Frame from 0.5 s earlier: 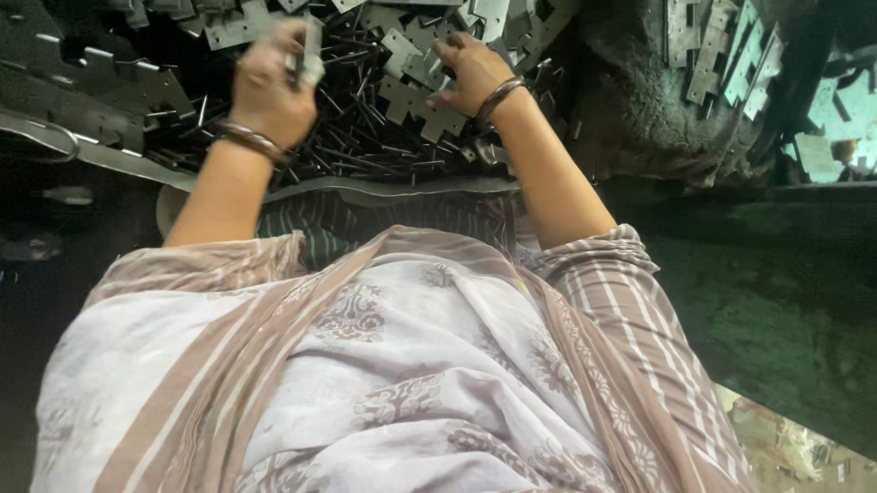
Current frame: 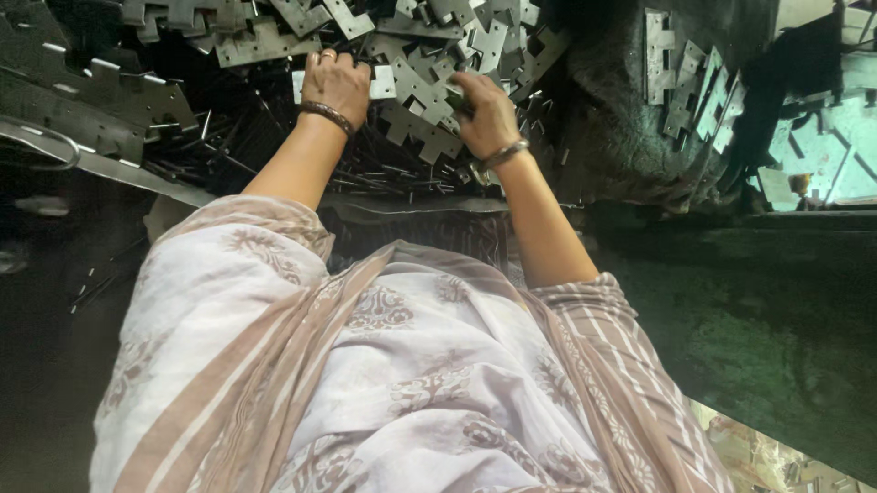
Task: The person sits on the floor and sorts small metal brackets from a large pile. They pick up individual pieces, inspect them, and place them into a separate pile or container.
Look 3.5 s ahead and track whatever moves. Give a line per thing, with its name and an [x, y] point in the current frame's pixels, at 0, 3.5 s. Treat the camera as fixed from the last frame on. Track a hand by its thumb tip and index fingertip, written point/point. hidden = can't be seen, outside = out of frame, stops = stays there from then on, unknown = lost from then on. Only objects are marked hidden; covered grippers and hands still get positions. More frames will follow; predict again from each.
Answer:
left hand: [358, 80]/[358, 78] [339, 89]/[340, 84]
right hand: [457, 112]/[451, 83] [556, 131]/[547, 132]

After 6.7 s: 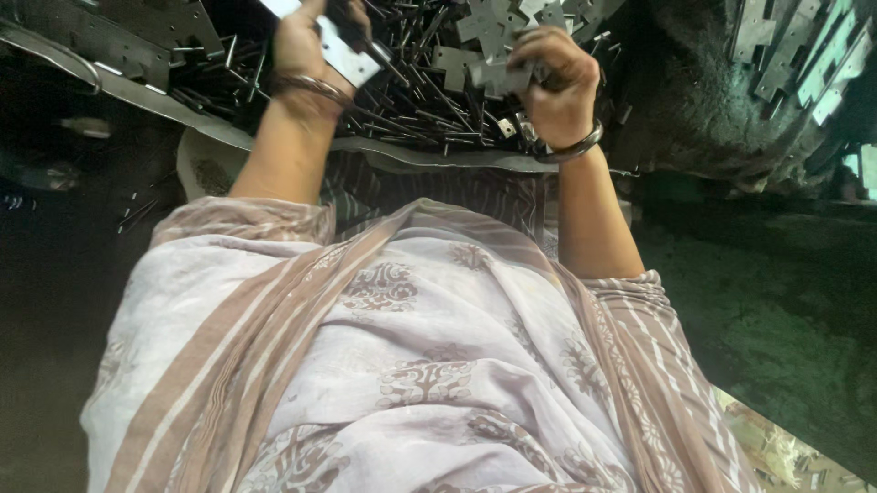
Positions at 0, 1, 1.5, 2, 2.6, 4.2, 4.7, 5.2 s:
notched steel hinge leaf: [329, 38] [591, 45] [676, 38] [759, 32] [759, 32] hidden hidden hidden
notched steel hinge leaf: [504, 74] [570, 44] [658, 38] [744, 32] [744, 32] hidden hidden hidden
notched steel hinge leaf: hidden outside [375, 53] [268, 14] outside [718, 40] hidden hidden
notched steel hinge leaf: hidden hidden hidden [478, 16] [538, 74] [704, 35] hidden hidden
notched steel hinge leaf: hidden hidden hidden hidden hidden hidden outside [386, 28]
notched steel hinge leaf: hidden hidden hidden hidden hidden hidden [512, 24] [544, 42]
left hand: outside outside [323, 26]/[332, 17] outside outside [385, 84]/[375, 44] outside [372, 31]/[369, 24]
right hand: [518, 78]/[517, 61] [596, 88]/[600, 48] unknown

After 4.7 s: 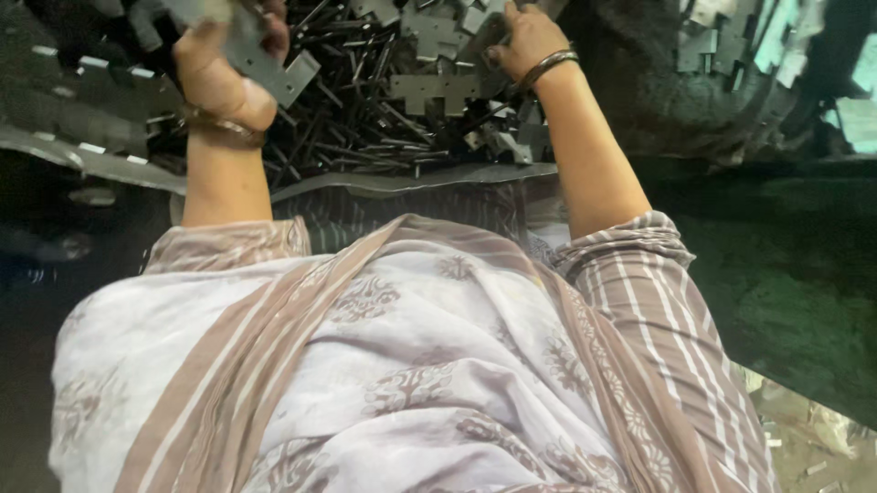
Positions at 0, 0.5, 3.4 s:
notched steel hinge leaf: [260, 59] [369, 64] hidden
notched steel hinge leaf: [484, 41] [514, 54] hidden
left hand: outside [357, 69]/[354, 62] unknown
right hand: [495, 46]/[509, 9] [529, 45]/[524, 38] [482, 92]/[464, 77]

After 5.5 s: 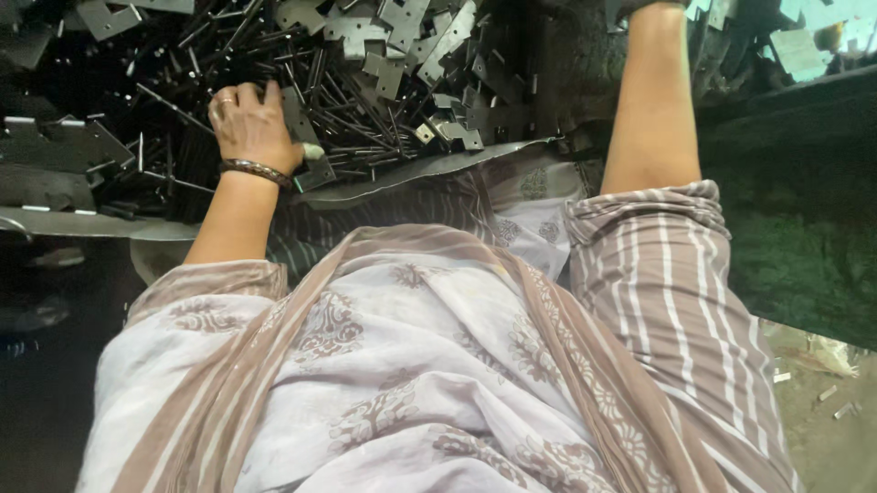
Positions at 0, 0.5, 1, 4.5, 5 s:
notched steel hinge leaf: [304, 140] [293, 94] hidden hidden hidden
notched steel hinge leaf: hidden hidden hidden [204, 126] [218, 109]
notched steel hinge leaf: hidden hidden hidden [394, 31] [460, 11]
left hand: [315, 152]/[270, 88] [300, 99]/[297, 73] unknown

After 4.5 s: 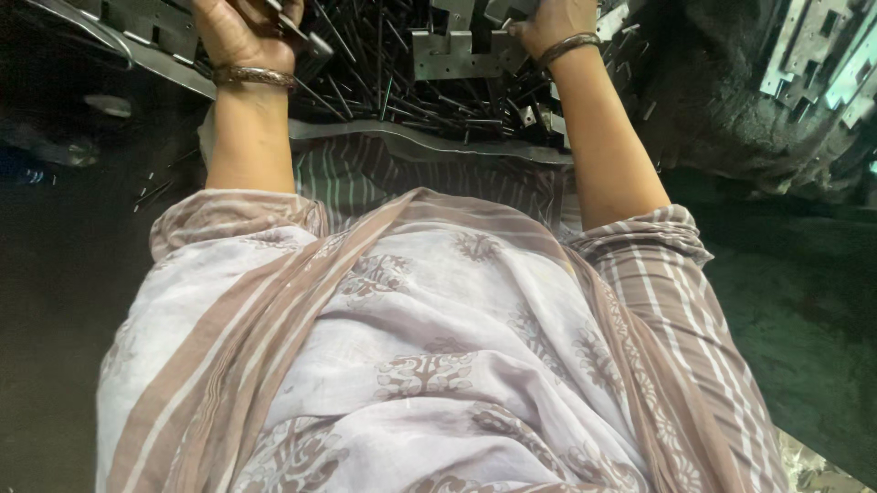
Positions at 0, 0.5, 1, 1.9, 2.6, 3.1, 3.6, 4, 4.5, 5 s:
notched steel hinge leaf: [299, 30] [318, 18] [338, 6] [666, 62] hidden hidden hidden hidden hidden hidden
notched steel hinge leaf: [510, 12] [587, 18] [598, 53] [658, 52] hidden hidden hidden hidden hidden hidden
notched steel hinge leaf: [462, 58] [462, 58] [462, 58] [426, 62] [362, 41] [374, 99] outside [326, 17] [444, 35] [428, 25]
notched steel hinge leaf: hidden hidden hidden hidden hidden hidden hidden [523, 11] [612, 37] [448, 62]
right hand: [511, 23]/outside [578, 48]/[588, 33] [589, 66]/[606, 33] [679, 47]/[701, 15] [693, 10]/outside unknown

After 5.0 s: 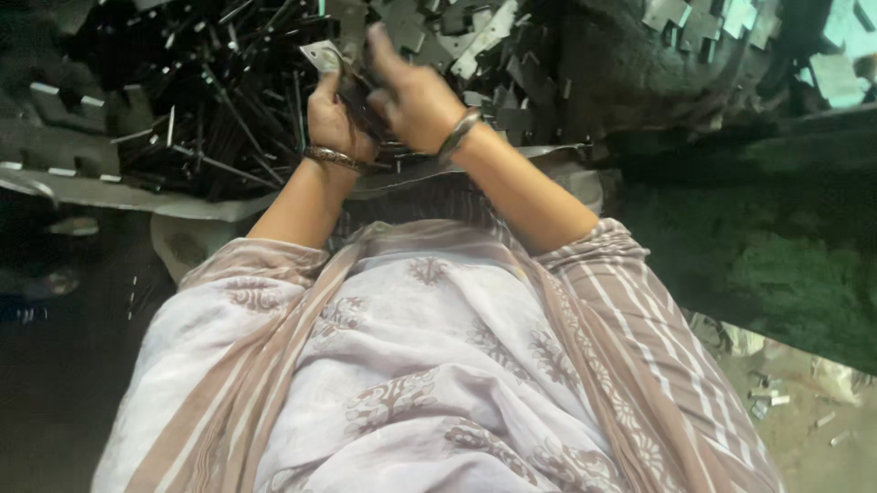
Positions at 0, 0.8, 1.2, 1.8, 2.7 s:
notched steel hinge leaf: [336, 71] [539, 26] hidden hidden hidden
notched steel hinge leaf: [363, 99] [523, 30] hidden hidden hidden
notched steel hinge leaf: [340, 59] [340, 74] [230, 84] [192, 90] [326, 86]
left hand: [333, 57]/[365, 56] [321, 81]/[321, 45] [178, 64]/[159, 50] [191, 74]/[149, 21] [341, 73]/[344, 45]
right hand: [390, 92]/[383, 21] [548, 70]/[560, 12] outside [441, 23]/[414, 1] [445, 51]/[407, 45]

